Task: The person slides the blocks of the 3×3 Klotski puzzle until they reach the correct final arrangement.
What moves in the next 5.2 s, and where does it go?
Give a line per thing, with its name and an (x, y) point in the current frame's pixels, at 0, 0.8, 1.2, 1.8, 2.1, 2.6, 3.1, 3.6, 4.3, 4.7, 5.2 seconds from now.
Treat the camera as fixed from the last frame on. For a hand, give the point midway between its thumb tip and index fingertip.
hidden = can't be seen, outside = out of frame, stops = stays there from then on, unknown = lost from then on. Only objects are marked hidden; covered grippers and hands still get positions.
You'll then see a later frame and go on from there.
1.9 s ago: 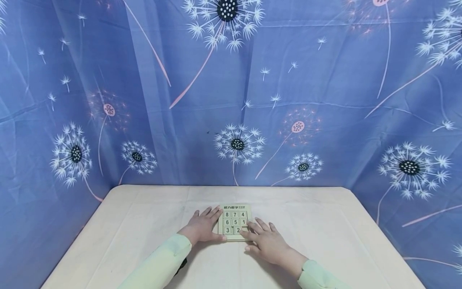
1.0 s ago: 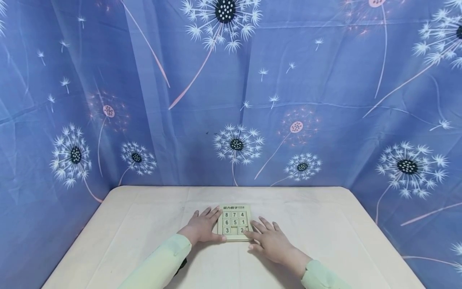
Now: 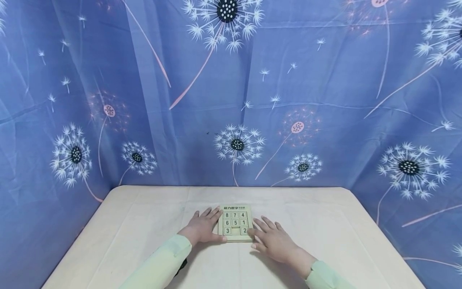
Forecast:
right hand: (252, 237) (241, 236) (236, 236) unknown

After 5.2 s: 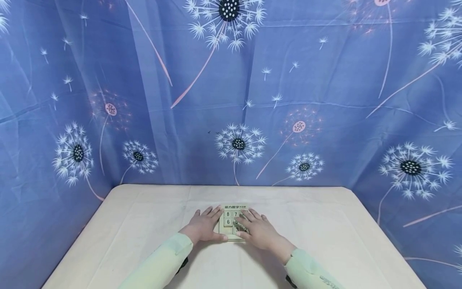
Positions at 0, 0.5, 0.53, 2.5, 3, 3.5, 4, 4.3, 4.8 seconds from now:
right hand: (238, 225) (234, 230) (234, 230) (235, 237) unknown

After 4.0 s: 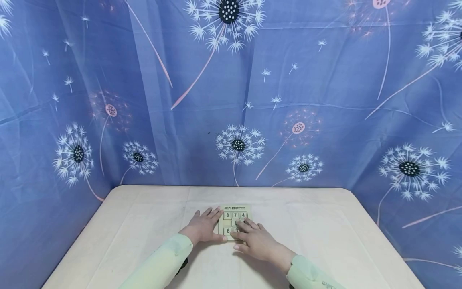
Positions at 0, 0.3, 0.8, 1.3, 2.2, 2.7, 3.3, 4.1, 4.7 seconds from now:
right hand: (235, 241) (235, 232) (235, 224) (234, 222) (233, 224) (234, 228) unknown

